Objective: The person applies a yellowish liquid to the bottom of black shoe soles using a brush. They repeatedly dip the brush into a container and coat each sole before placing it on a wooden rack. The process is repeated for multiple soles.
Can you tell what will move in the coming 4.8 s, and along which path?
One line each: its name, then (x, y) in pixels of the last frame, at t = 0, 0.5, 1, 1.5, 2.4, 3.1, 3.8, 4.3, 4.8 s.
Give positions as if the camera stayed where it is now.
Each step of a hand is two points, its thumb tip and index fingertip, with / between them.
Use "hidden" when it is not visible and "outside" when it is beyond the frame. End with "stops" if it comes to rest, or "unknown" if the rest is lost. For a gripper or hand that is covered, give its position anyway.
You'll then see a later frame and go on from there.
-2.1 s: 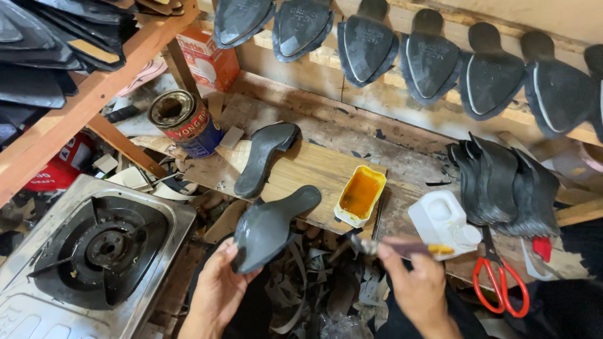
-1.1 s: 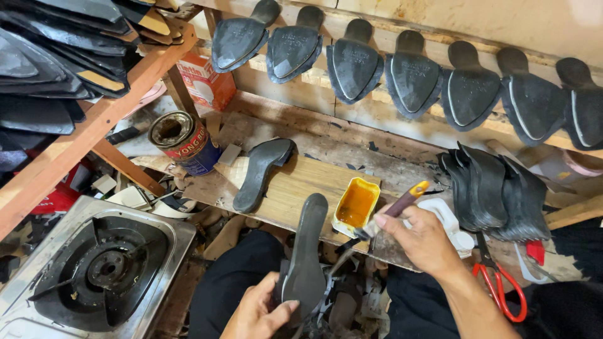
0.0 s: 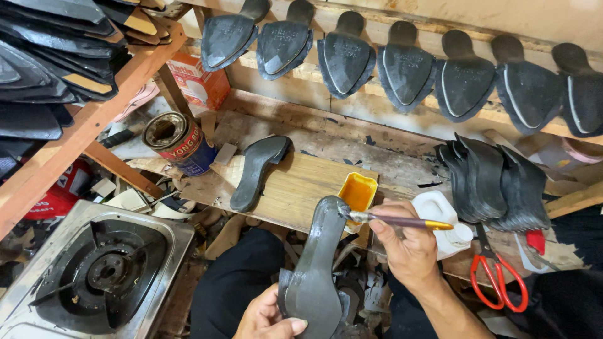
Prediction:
glue brush with purple and yellow handle: (396, 221) (382, 234) (368, 240) (372, 271) (359, 311) (378, 288) (360, 319) (323, 315) (322, 283)
black shoe sole: (316, 273) (312, 266) (314, 264) (311, 268) (292, 242) (297, 247) (297, 249) (298, 259) (295, 266)
left hand: (299, 324)/(307, 285) (298, 318)/(302, 281) (301, 310)/(306, 278) (303, 294)/(304, 270) (294, 258)/(290, 240) (295, 270)/(291, 249) (294, 274)/(291, 252) (286, 298)/(295, 270) (285, 313)/(296, 277)
right hand: (373, 223)/(374, 212) (368, 241)/(362, 236) (353, 248)/(350, 241) (354, 283)/(353, 269) (334, 313)/(338, 300) (353, 293)/(354, 281) (333, 324)/(335, 313) (306, 320)/(310, 307) (308, 295)/(310, 282)

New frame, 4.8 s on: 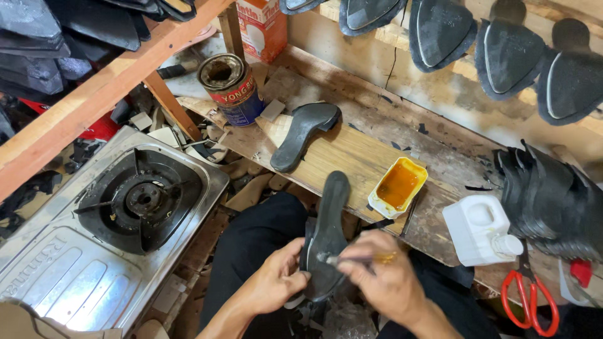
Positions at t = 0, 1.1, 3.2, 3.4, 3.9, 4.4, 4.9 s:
glue brush with purple and yellow handle: (358, 260) (412, 270) hidden hidden hidden (421, 287) (425, 189)
black shoe sole: (327, 237) (344, 250) hidden hidden hidden hidden hidden
black shoe sole with fabric toe upper: hidden hidden hidden hidden hidden (312, 116) (324, 194)
left hand: (309, 279)/(326, 248) (307, 298)/(329, 267) unknown
right hand: (341, 268)/(346, 256) (382, 271)/(389, 258) unknown

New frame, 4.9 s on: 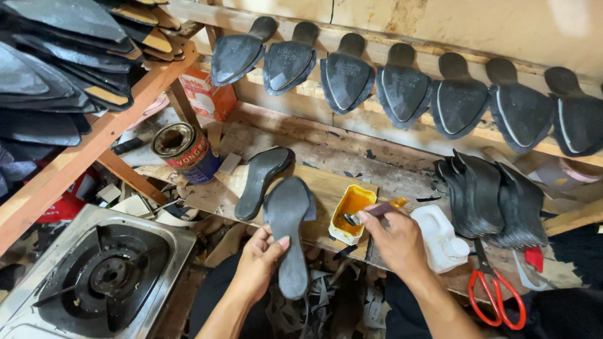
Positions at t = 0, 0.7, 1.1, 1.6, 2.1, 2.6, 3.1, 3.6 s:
glue brush with purple and yellow handle: (376, 211) (382, 206) (384, 225) (391, 236) (374, 262) (371, 261) (363, 270) (378, 273)
black shoe sole with fabric toe upper: (289, 234) (288, 251) (297, 256) (289, 251) (299, 251) (312, 254) (311, 246) (307, 245)
left hand: (286, 240)/(287, 229) (281, 252)/(286, 248) (290, 253)/(296, 245) (288, 260)/(306, 247) (301, 265)/(312, 255) (309, 274)/(311, 261) (308, 265)/(317, 253) (308, 267)/(320, 259)
right hand: (363, 218)/(368, 214) (371, 214)/(376, 211) (377, 231)/(371, 230) (381, 241)/(376, 233) (358, 266)/(355, 258) (351, 263)/(354, 254) (348, 276)/(350, 268) (359, 278)/(360, 270)

